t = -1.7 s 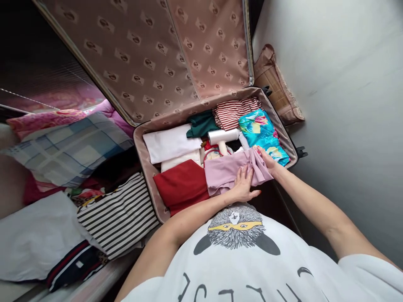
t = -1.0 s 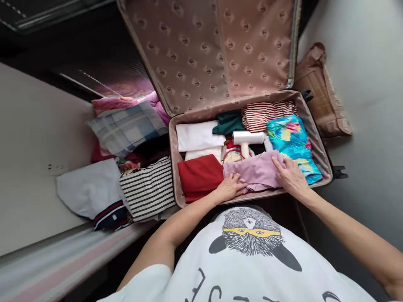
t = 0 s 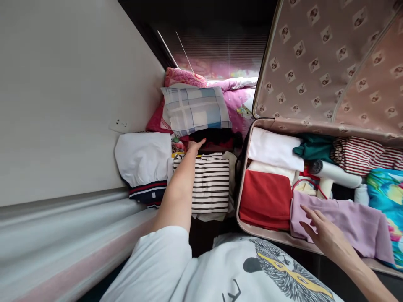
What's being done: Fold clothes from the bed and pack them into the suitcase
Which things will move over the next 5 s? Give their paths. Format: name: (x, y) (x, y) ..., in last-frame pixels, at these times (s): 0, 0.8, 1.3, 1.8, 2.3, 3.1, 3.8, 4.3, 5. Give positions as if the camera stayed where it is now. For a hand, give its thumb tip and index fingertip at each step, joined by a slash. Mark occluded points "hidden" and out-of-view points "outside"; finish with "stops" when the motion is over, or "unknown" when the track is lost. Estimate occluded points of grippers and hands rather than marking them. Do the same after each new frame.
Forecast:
black and brown folded clothes: (213, 138) (213, 141) (191, 131) (332, 183) (340, 194) (340, 193) (341, 202) stops
black-and-white striped shirt: (208, 184) (208, 184) (208, 184) (208, 184) (208, 184) (208, 184) (205, 185) (198, 174) outside
left hand: (205, 139)/(195, 140) (205, 150)/(205, 141) (183, 142)/(173, 131) (296, 185)/(290, 167) (304, 192)/(304, 171) (306, 212)/(312, 194) (202, 210)/(206, 196) (190, 198)/(196, 191) outside/(376, 179)
right hand: (303, 221)/(298, 206) (228, 141)/(219, 128) (225, 132)/(224, 124) unknown

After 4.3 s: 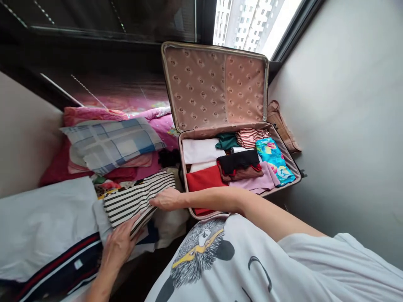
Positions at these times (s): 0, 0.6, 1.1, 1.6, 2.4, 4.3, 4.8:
black-and-white striped shirt: (137, 200) (242, 148) (273, 152) (268, 164) stops
white garment with blue trim: (140, 238) (140, 238) (140, 238) (140, 238) (140, 238) (137, 236) (188, 173)
left hand: (135, 230)/(142, 219) (232, 139)/(218, 138) (266, 169)/(268, 169) (264, 186)/(265, 183) (238, 187)/(241, 182) (125, 256)/(124, 250) (163, 174)/(160, 171)
right hand: (156, 206)/(155, 208) (273, 121)/(266, 125) (290, 164)/(283, 163) (289, 177)/(281, 173) unknown

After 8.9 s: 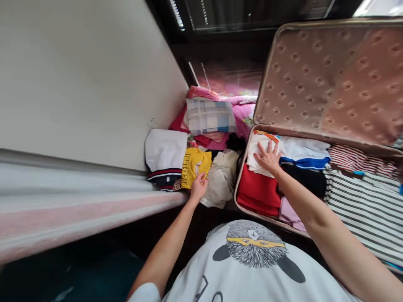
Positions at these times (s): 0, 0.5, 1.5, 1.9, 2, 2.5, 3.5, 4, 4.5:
yellow printed shirt: (196, 168) (195, 167) (259, 174) (301, 150) (301, 150) (294, 148) stops
off-white folded garment: (220, 179) (220, 179) (220, 179) (220, 179) (220, 179) (220, 179) (214, 180) (212, 183) (212, 174)
left hand: (206, 180)/(206, 173) (190, 173)/(187, 172) (248, 172)/(260, 161) (295, 144)/(299, 134) (299, 147)/(303, 133) (294, 167)/(298, 156) (225, 197)/(225, 182) (203, 173)/(207, 177) (199, 169)/(208, 166)
right hand: (254, 153)/(258, 143) (253, 152)/(258, 145) (290, 181)/(273, 167) (330, 162)/(338, 154) (331, 164)/(341, 152) (295, 159)/(300, 147) (253, 182)/(250, 171) (249, 184)/(247, 174) (241, 167)/(228, 174)

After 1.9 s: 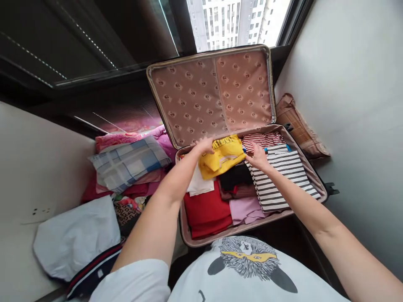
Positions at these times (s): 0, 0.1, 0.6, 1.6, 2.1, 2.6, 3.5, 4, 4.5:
off-white folded garment: (178, 245) (178, 245) (178, 245) (175, 221) (171, 228) (152, 227) (211, 208) (212, 207) (211, 215)
beige folded garment: hidden hidden hidden hidden hidden (166, 225) (166, 225) (166, 225) (172, 219)
left hand: (216, 154)/(216, 143) (222, 153)/(219, 140) (229, 170)/(228, 158) (186, 238)/(180, 222) (144, 233)/(156, 231) (115, 248)/(137, 228) (218, 225)/(218, 203) (200, 225)/(201, 214) (171, 244)/(154, 243)
right hand: (244, 156)/(247, 145) (246, 156)/(248, 144) (228, 161)/(228, 150) (196, 210)/(190, 200) (193, 215)/(189, 205) (162, 215)/(160, 225) (217, 204)/(211, 190) (224, 216)/(212, 201) (180, 201)/(170, 194)

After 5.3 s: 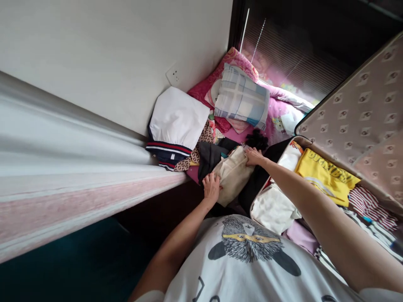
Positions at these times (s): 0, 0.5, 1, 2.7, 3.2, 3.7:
beige folded garment: (232, 175) (232, 176) (232, 175) (227, 194) (307, 220) (298, 230)
left hand: (219, 185)/(220, 178) (218, 187)/(216, 181) (218, 186)/(216, 179) (222, 183)/(223, 174) (278, 224)/(271, 210) (287, 216)/(292, 214)
right hand: (247, 165)/(245, 155) (245, 163)/(243, 165) (244, 165)/(244, 150) (238, 193)/(234, 190) (345, 218)/(338, 209) (318, 247)/(314, 240)

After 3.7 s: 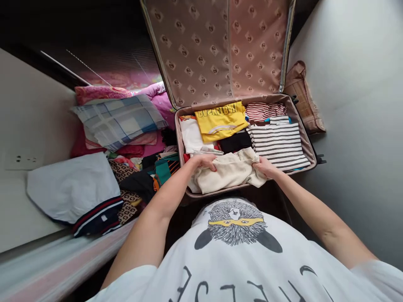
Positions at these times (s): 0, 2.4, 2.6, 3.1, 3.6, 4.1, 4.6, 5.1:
teal and orange patterned garment: (166, 169) (169, 175) (168, 176) (149, 199) (175, 170) (214, 153) (217, 153) (217, 151)
left hand: (215, 171)/(223, 164) (173, 190)/(162, 186) (172, 189)/(162, 188) (159, 200)/(158, 195) (163, 175)/(166, 161) (201, 147)/(201, 138) (219, 167)/(212, 152) (192, 169)/(188, 160)
right hand: (252, 167)/(249, 165) (175, 168)/(171, 162) (172, 169)/(170, 161) (146, 196)/(145, 195) (188, 160)/(190, 149) (238, 150)/(242, 136) (221, 162)/(219, 151) (222, 159)/(221, 149)

